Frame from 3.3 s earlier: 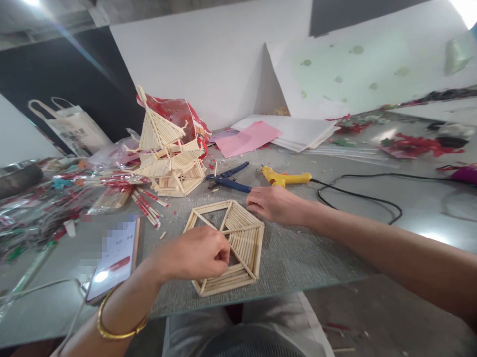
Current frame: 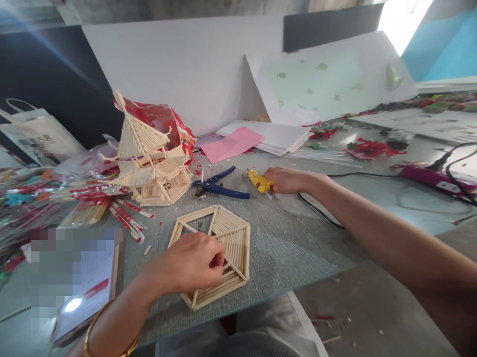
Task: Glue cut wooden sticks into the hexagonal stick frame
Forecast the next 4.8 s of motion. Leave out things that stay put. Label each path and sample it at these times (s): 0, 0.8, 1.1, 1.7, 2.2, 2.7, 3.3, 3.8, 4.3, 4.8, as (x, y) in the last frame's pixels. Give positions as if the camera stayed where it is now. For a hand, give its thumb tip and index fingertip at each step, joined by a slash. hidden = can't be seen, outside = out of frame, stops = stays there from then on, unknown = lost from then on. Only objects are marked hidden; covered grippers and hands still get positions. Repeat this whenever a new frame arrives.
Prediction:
yellow hot glue gun: (262, 182) (258, 186) (252, 209) (253, 209) (252, 213) (248, 223) (246, 224) (246, 224) (246, 224) (258, 180)
short wooden stick: hidden (206, 202) (204, 201) (203, 203) (199, 196) (187, 194) (192, 198) (190, 197) (191, 197) (213, 255)
left hand: (212, 266)/(214, 275) (210, 208)/(208, 207) (206, 206)/(206, 205) (204, 205)/(205, 205) (204, 203)/(202, 202) (183, 193)/(184, 194) (189, 195)/(188, 197) (190, 195)/(187, 199) (191, 197)/(188, 201) (220, 245)/(220, 247)
right hand: (274, 187)/(265, 186) (258, 191)/(256, 189) (251, 207)/(254, 211) (251, 208)/(260, 211) (251, 209)/(256, 212) (247, 211)/(253, 216) (247, 210)/(253, 216) (246, 211)/(254, 218) (247, 211)/(254, 216) (264, 182)/(263, 181)

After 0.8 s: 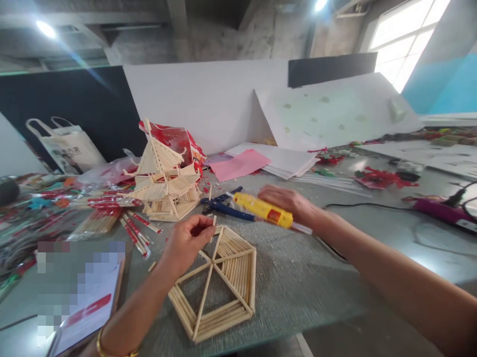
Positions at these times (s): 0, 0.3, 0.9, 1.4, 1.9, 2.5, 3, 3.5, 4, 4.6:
yellow hot glue gun: (265, 210) (259, 233) (260, 234) (258, 238) (254, 248) (252, 248) (252, 249) (252, 248) (264, 203) (268, 210)
short wooden stick: (213, 222) (212, 221) (211, 222) (208, 215) (197, 213) (201, 217) (200, 216) (200, 216) (218, 279) (227, 296)
left hand: (217, 229)/(215, 227) (213, 226)/(213, 225) (212, 225)/(212, 225) (212, 223)/(210, 222) (193, 211)/(194, 212) (199, 214)/(197, 216) (199, 214)/(197, 217) (200, 216)/(197, 219) (225, 269)/(225, 271) (216, 296)/(224, 308)
right hand: (264, 216)/(263, 213) (258, 231)/(261, 235) (258, 232)/(266, 236) (258, 233)/(263, 237) (254, 235)/(259, 241) (253, 234)/(259, 240) (253, 235)/(260, 242) (254, 235)/(260, 241) (270, 205)/(269, 205) (276, 213)/(266, 205)

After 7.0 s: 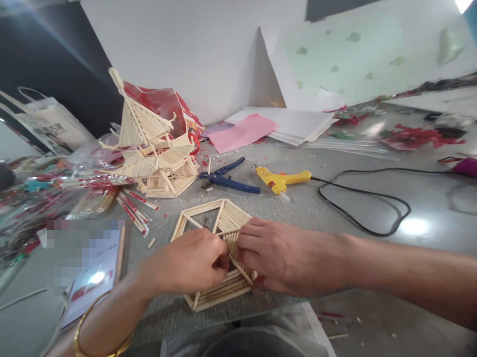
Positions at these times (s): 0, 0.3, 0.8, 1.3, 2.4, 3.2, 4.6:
left hand: (214, 270)/(217, 282) (215, 271)/(218, 283) (216, 269)/(219, 284) (217, 269)/(218, 281) (220, 267)/(221, 279) (222, 267)/(225, 279) (227, 264)/(223, 270)

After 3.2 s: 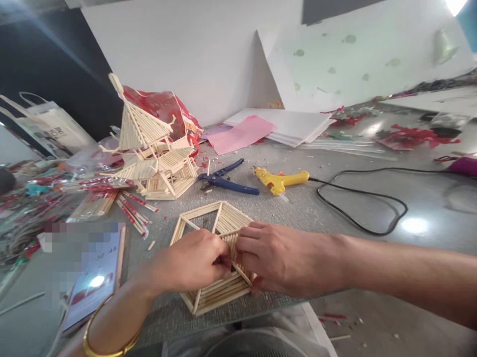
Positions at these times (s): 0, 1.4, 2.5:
right hand: (250, 289)/(248, 273) (251, 295)/(250, 265) (246, 231)/(250, 230)

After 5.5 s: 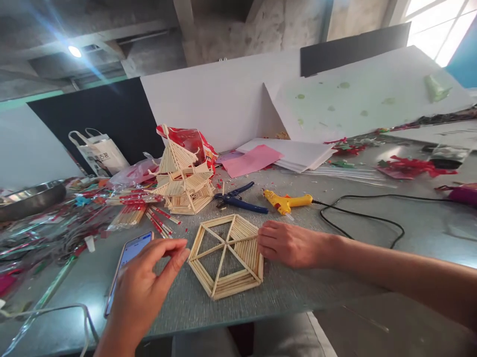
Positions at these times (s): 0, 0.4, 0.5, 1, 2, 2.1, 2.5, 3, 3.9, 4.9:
longer wooden stick: (224, 188) (224, 188) (224, 188) (224, 188) (230, 225) (235, 240) (240, 259) (241, 263) hidden hidden
left hand: (184, 253)/(184, 246) (182, 204)/(181, 203) (179, 206)/(179, 207) (197, 207)/(197, 212) (222, 222)/(224, 225) (230, 236)/(230, 240) (230, 258)/(231, 266) (231, 262)/(232, 269) (230, 265)/(233, 273) (231, 265)/(231, 274)
right hand: (263, 253)/(268, 254) (262, 235)/(261, 240) (255, 220)/(255, 225) (245, 176)/(250, 182) (240, 243)/(244, 248) (241, 246)/(245, 251) (246, 258)/(248, 264) (250, 261)/(249, 266) (249, 264)/(250, 271) (248, 265)/(250, 271)

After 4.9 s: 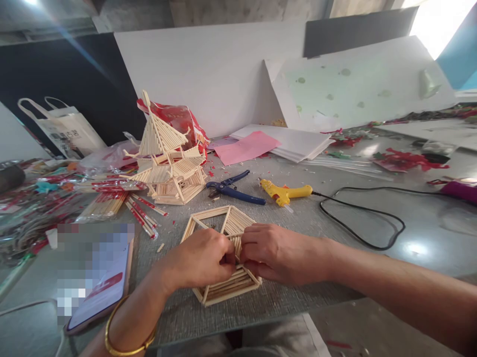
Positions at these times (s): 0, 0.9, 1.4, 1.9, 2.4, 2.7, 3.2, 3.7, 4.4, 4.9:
blue-handled cutting pliers: (231, 187) (231, 187) (231, 187) (231, 187) (231, 187) (231, 187) (231, 187) (222, 178) (251, 200) (246, 204)
longer wooden stick: hidden hidden hidden (239, 232) (240, 230) (241, 230) (214, 180) (203, 172) (205, 177) (211, 182)
left hand: (226, 264)/(227, 274) (227, 265)/(227, 274) (236, 251)/(238, 258) (235, 236)/(243, 239) (238, 232)/(245, 234) (240, 235)/(244, 239) (199, 196)/(198, 198) (189, 191)/(191, 192) (194, 192)/(195, 189) (199, 196)/(197, 188)
right hand: (247, 266)/(249, 271) (248, 266)/(249, 269) (255, 254)/(253, 259) (252, 233)/(242, 237) (248, 230)/(242, 236) (245, 232)/(241, 237) (245, 196)/(238, 181) (235, 184)/(233, 177) (258, 211)/(260, 210) (252, 217)/(257, 217)

